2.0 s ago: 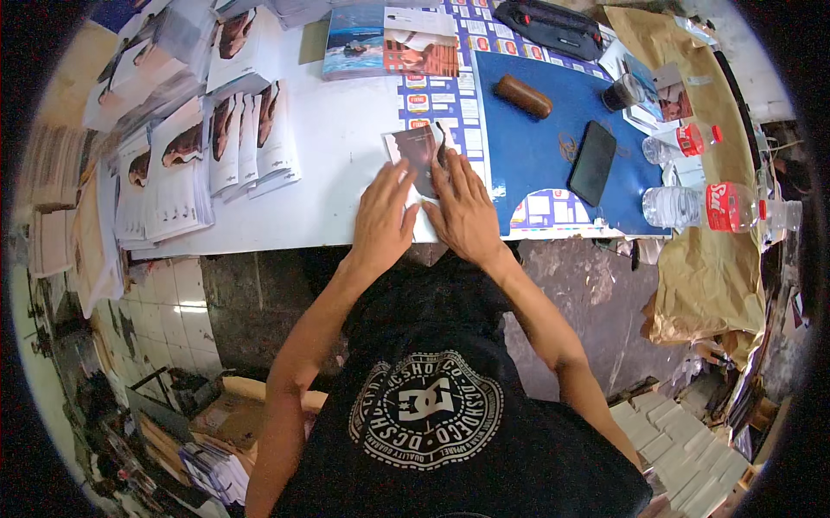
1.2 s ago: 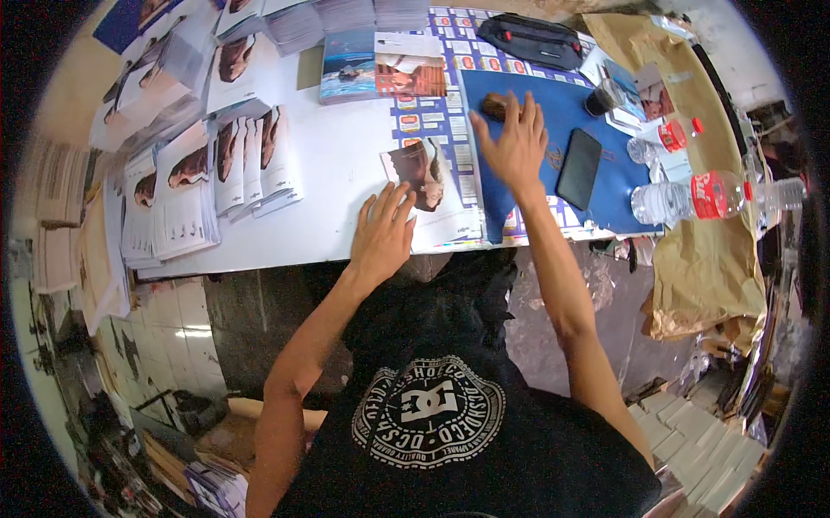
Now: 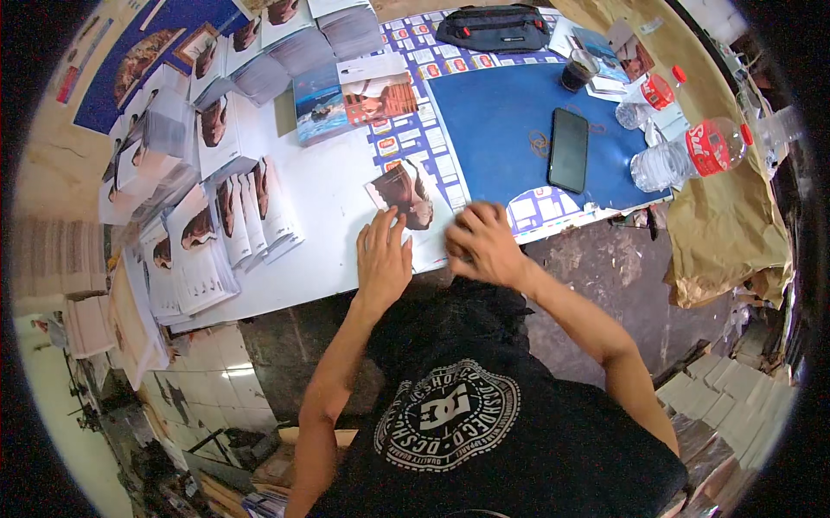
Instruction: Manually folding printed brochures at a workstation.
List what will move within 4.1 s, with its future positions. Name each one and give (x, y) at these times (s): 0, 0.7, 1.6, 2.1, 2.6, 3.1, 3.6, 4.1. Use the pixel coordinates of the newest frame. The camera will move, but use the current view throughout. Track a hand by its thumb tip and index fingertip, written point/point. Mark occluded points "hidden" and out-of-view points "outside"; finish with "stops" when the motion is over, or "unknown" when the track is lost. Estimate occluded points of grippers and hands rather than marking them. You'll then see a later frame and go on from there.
printed brochure: (414, 214) (280, 190) (239, 213) stops
printed brochure: (350, 97) (350, 97) (387, 165) (401, 218) stops
brown wooden creasing block: (467, 234) (496, 183) (505, 175) (505, 175) (505, 175) (505, 175) (505, 175) (432, 229)
left hand: (408, 239)/(403, 212) (279, 253)/(278, 222) (380, 208)/(376, 183) (368, 239)/(360, 222) (365, 232)/(363, 221) (369, 230)/(364, 217) (391, 236)/(389, 214) (393, 237)/(390, 214)
right hand: (452, 254)/(450, 228) (484, 182)/(491, 161) (489, 198)/(456, 201) (420, 219)/(415, 189) (416, 224)/(407, 192) (416, 224)/(407, 192) (440, 202)/(443, 164) (417, 232)/(426, 210)

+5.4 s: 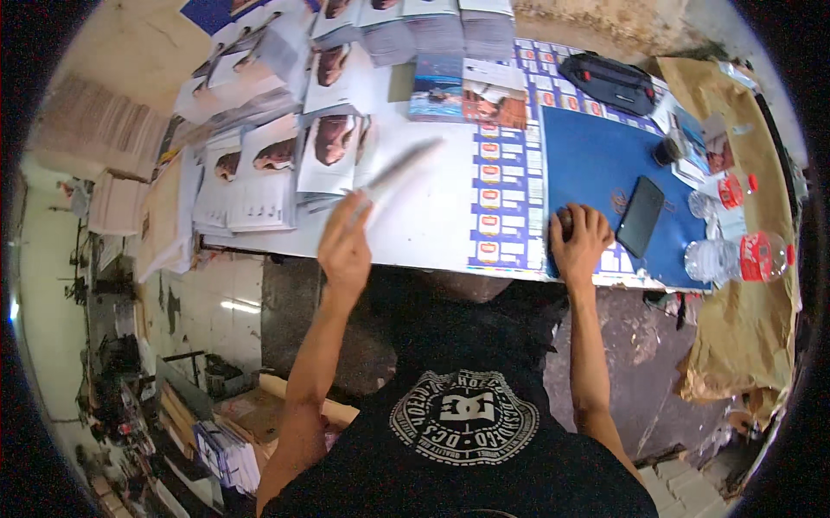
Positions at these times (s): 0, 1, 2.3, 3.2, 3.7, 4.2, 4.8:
printed brochure: (396, 172) (328, 162) stops
printed brochure: (467, 89) (469, 165) (488, 259) (481, 213) (481, 215) (481, 215) (488, 211)
brown wooden creasing block: (568, 224) (597, 193) (592, 183) stops
left hand: (362, 219)/(373, 200) (447, 212)/(448, 190) (471, 271)/(463, 226) (444, 218)/(446, 207) (445, 219)/(449, 208) (461, 224)/(452, 198) (477, 238)/(475, 213)
right hand: (555, 215)/(570, 203) (608, 176)/(597, 173) (563, 278)/(567, 289) (485, 226)/(490, 195) (484, 230)/(489, 195) (483, 229)/(489, 196) (563, 182)/(613, 167)

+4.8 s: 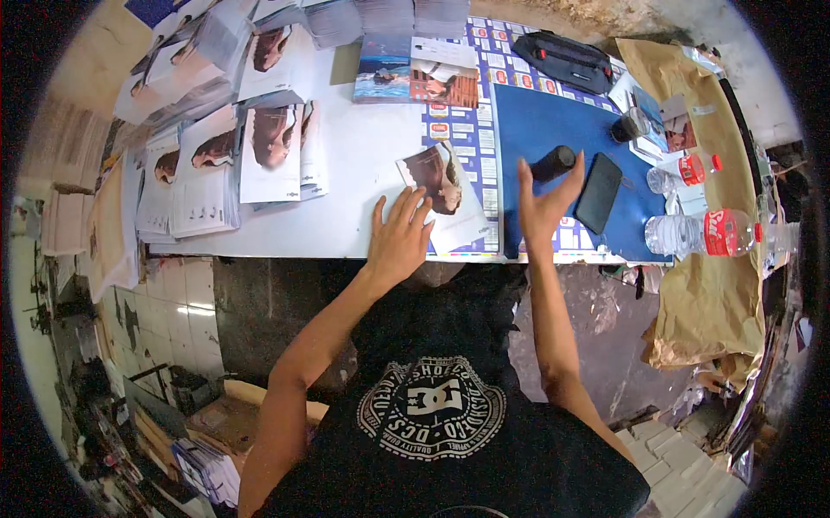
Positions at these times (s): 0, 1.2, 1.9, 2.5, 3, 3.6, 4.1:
printed brochure: (441, 196) (438, 198) (355, 147) (251, 167) stops
printed brochure: (415, 70) (415, 70) (415, 70) (418, 68) (436, 197) (428, 206) (427, 206)
brown wooden creasing block: (554, 163) (472, 202) (537, 195) (540, 194) (550, 205) stops
left hand: (430, 223)/(427, 198) (430, 222)/(426, 199) (322, 217)/(331, 183) (364, 94)/(361, 54) (398, 240)/(407, 210) (395, 213)/(388, 195) (400, 213)/(393, 186)
right hand: (519, 163)/(572, 147) (460, 216)/(461, 193) (527, 185)/(538, 175) (522, 181)/(544, 170) (523, 231)/(487, 221) (432, 214)/(438, 179) (430, 216)/(438, 179)

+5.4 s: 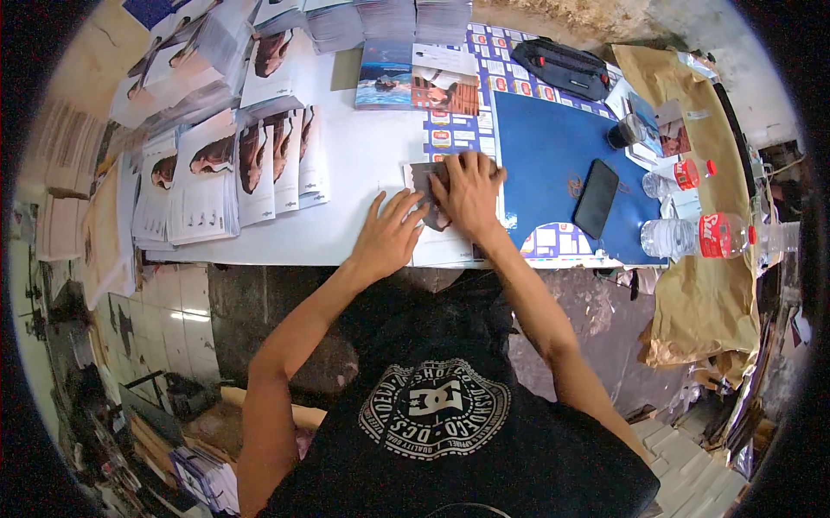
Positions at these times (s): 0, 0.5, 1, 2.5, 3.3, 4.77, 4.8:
printed brochure: (436, 214) (437, 213) (323, 154) (282, 156) stops
brown wooden creasing block: (456, 176) (485, 261) (535, 207) (539, 219) (545, 212) stops
large water bottle with red label: (699, 237) (699, 237) (699, 237) (699, 237) (699, 237) (705, 249) (708, 252)
red bottle cap: (752, 236) (752, 236) (752, 236) (752, 236) (752, 236) (760, 254) (763, 261)
left hand: (417, 227)/(422, 204) (431, 220)/(432, 195) (318, 220)/(327, 187) (386, 365)/(377, 343) (552, 421)/(534, 432) (526, 406)/(522, 414) (527, 406)/(523, 415)
right hand: (433, 178)/(448, 158) (461, 269)/(471, 249) (521, 202)/(536, 189) (524, 225)/(553, 201) (519, 224)/(555, 199) (697, 231)/(719, 253) (698, 236)/(720, 257)

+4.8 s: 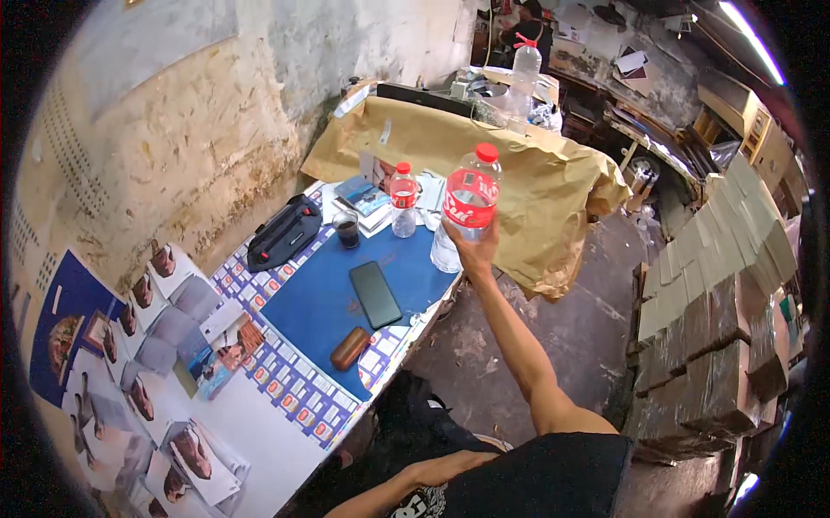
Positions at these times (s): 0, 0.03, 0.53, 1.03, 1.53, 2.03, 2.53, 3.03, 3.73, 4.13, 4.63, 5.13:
large water bottle with red label: (466, 211) (468, 211) (458, 273) (444, 311) (441, 331) (428, 342) (418, 349) (403, 432) (462, 391) (485, 422) (469, 466) (463, 412)
red bottle cap: (486, 153) (491, 153) (486, 206) (462, 254) (452, 283) (435, 297) (420, 310) (433, 432) (265, 467) hidden hidden hidden
left hand: (480, 455)/(501, 453) (480, 455)/(501, 453) (480, 455)/(507, 455) (480, 459)/(503, 455) (469, 457)/(489, 454) (475, 458)/(499, 455) (436, 470)/(471, 459) (380, 441)/(392, 389) (278, 438)/(247, 410) (260, 432)/(264, 426) (279, 457)/(276, 449) (265, 457)/(264, 449)
right hand: (443, 216)/(479, 195) (445, 219)/(481, 196) (434, 304)/(461, 253) (423, 346)/(447, 290) (425, 366)/(444, 310) (415, 378)/(432, 321) (407, 388)/(423, 328) (438, 454)/(383, 404) (440, 372)/(476, 315) (482, 355)/(525, 357) (479, 340)/(610, 412) (458, 329)/(525, 337)

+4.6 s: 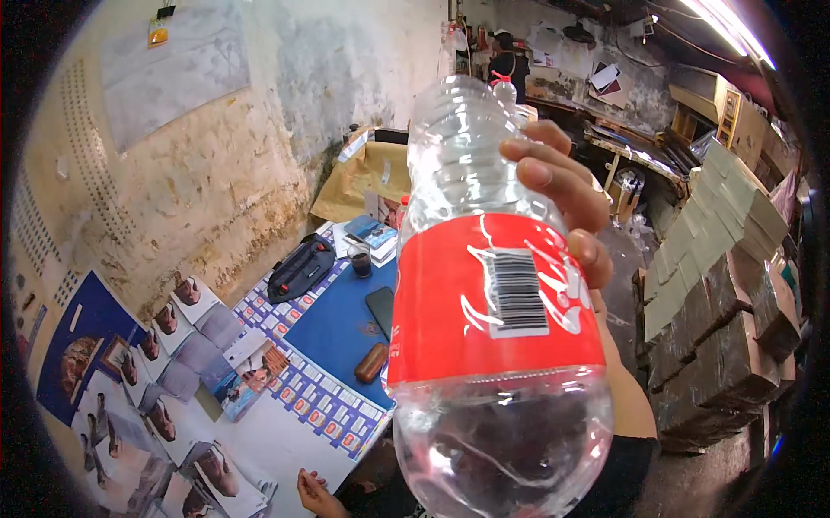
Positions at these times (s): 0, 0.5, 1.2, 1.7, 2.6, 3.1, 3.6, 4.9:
large water bottle with red label: (493, 304) (482, 309) (474, 336) (482, 331) (507, 290) (499, 282) (499, 344) (465, 246)
red bottle cap: hidden hidden hidden hidden hidden hidden (273, 441) (478, 177)
left hand: (306, 474)/(302, 467) (292, 474)/(290, 468) (288, 465)/(286, 460) (288, 466)/(286, 462) (289, 466)/(286, 462) (289, 464)/(280, 461) (266, 437)/(262, 431) (323, 404)/(322, 398)
right hand: (484, 252)/(552, 242) (472, 271)/(510, 247) (462, 297)/(493, 269) (477, 288)/(501, 273) (490, 240)/(558, 214) (487, 232)/(546, 213) (477, 322)/(505, 283) (449, 265)/(464, 232)

